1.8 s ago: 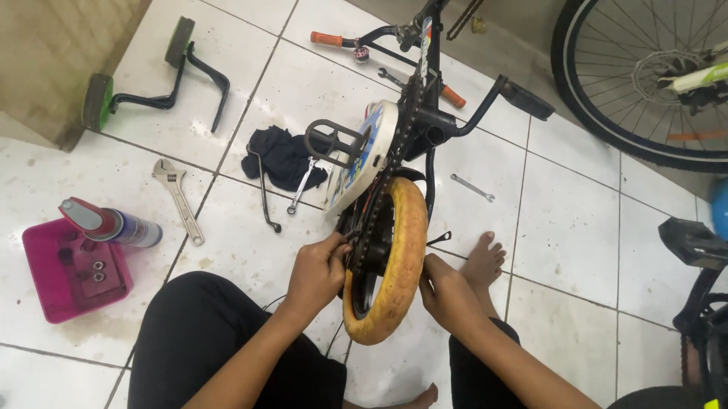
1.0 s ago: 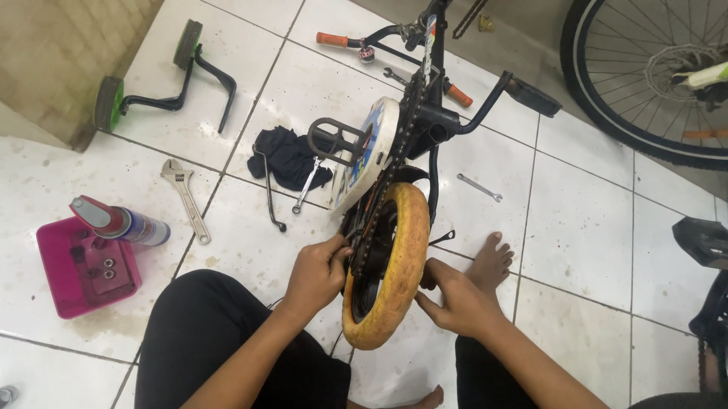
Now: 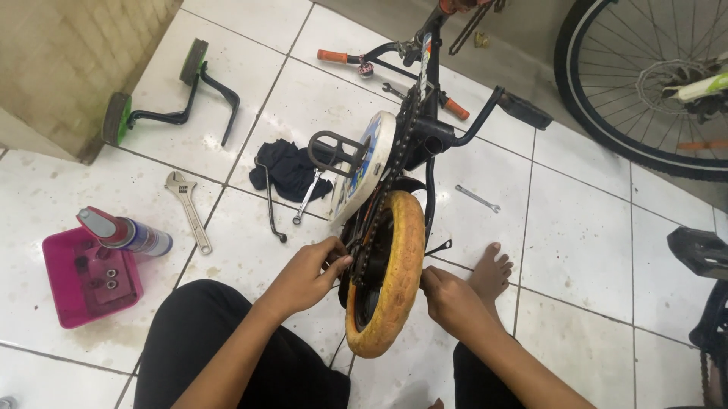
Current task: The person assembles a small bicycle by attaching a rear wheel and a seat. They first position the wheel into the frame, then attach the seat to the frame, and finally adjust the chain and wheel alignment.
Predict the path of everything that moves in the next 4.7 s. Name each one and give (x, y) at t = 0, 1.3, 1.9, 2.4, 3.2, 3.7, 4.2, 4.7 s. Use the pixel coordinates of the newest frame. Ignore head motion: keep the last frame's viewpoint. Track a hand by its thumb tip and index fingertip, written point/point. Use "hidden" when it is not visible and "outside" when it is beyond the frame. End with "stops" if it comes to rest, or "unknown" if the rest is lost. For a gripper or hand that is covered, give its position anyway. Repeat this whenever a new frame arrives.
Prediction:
black pedal with crank arm: (524, 110) (524, 110) (524, 110) (524, 110) (524, 110) (524, 110) (477, 116) (458, 150)
white and blue chain guard: (365, 166) (367, 159) (365, 163) (365, 163) (365, 163) (365, 163) (356, 180) (393, 125)
left hand: (350, 258)/(344, 263) (360, 142)/(354, 134) (360, 105)/(369, 75) (368, 117)/(388, 87) (337, 260)/(345, 263) (339, 252)/(341, 268) (335, 248)/(341, 264) (345, 241)/(335, 265)
right hand: (425, 285)/(421, 280) (424, 285)/(422, 281) (427, 285)/(418, 277) (425, 286)/(417, 277) (425, 285)/(416, 273) (482, 214)/(492, 187) (471, 129)/(482, 82) (448, 167)/(456, 125)

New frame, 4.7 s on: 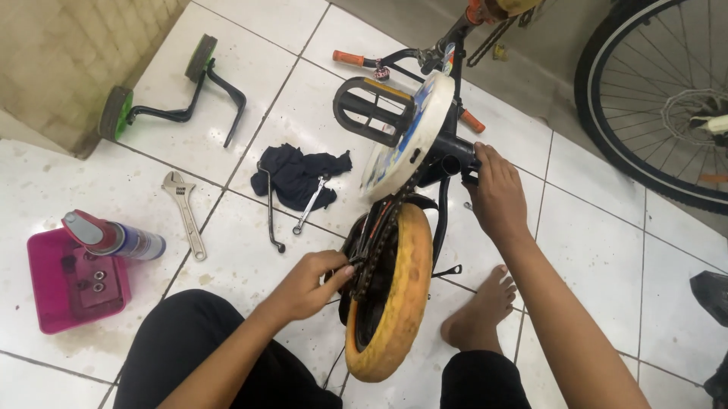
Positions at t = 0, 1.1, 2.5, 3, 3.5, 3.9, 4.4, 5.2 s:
small wheel with yellow tire: (389, 291) (391, 293) (391, 282) (393, 274) (392, 273) (389, 272) (394, 274) (395, 277)
black pedal with crank arm: (478, 168) (467, 193) (487, 222) stops
white and blue chain guard: (409, 136) (413, 79) (402, 103) stops
left hand: (352, 261)/(340, 286) (403, 138)/(410, 133) (342, 275)/(339, 276) (354, 287)/(344, 269) (354, 293)/(343, 272) (354, 292)/(342, 275) stops
right hand: (465, 184)/(478, 142) (464, 206)/(461, 171) (425, 323)/(420, 314) (424, 311)/(429, 308) (416, 315)/(426, 301) (411, 313)/(424, 301) (418, 320)/(429, 302) (419, 317)/(426, 306)

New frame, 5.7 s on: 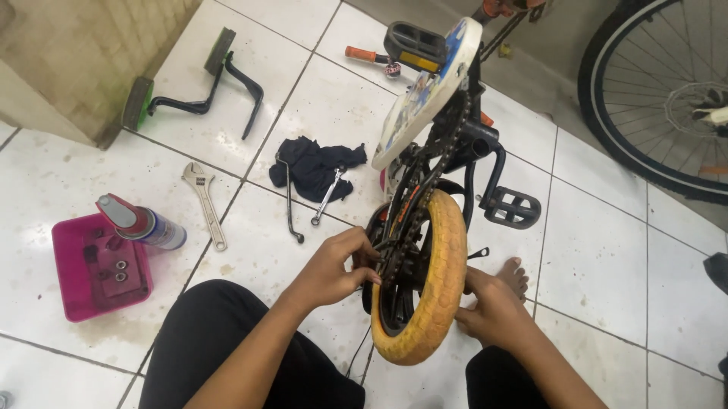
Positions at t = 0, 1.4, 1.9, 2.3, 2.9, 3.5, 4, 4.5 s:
black pedal with crank arm: (512, 208) (508, 210) (494, 185) (498, 198) (579, 170) (588, 131) (595, 140) (595, 140)
white and blue chain guard: (428, 93) (428, 93) (439, 90) (431, 104) (395, 157) (391, 170) (396, 168) (396, 168)
left hand: (376, 279)/(371, 264) (377, 279)/(368, 260) (379, 279)/(370, 262) (381, 278)/(368, 262) (376, 278)/(359, 268) (379, 283)/(368, 267) (386, 281)/(381, 258) (379, 260)/(377, 255)
right hand: (452, 315)/(450, 282) (511, 222)/(535, 175) (500, 198)/(514, 167) (503, 210)/(511, 191) (571, 185)/(601, 167) (562, 183)/(634, 159) (479, 229)/(476, 205) (460, 299)/(449, 282)

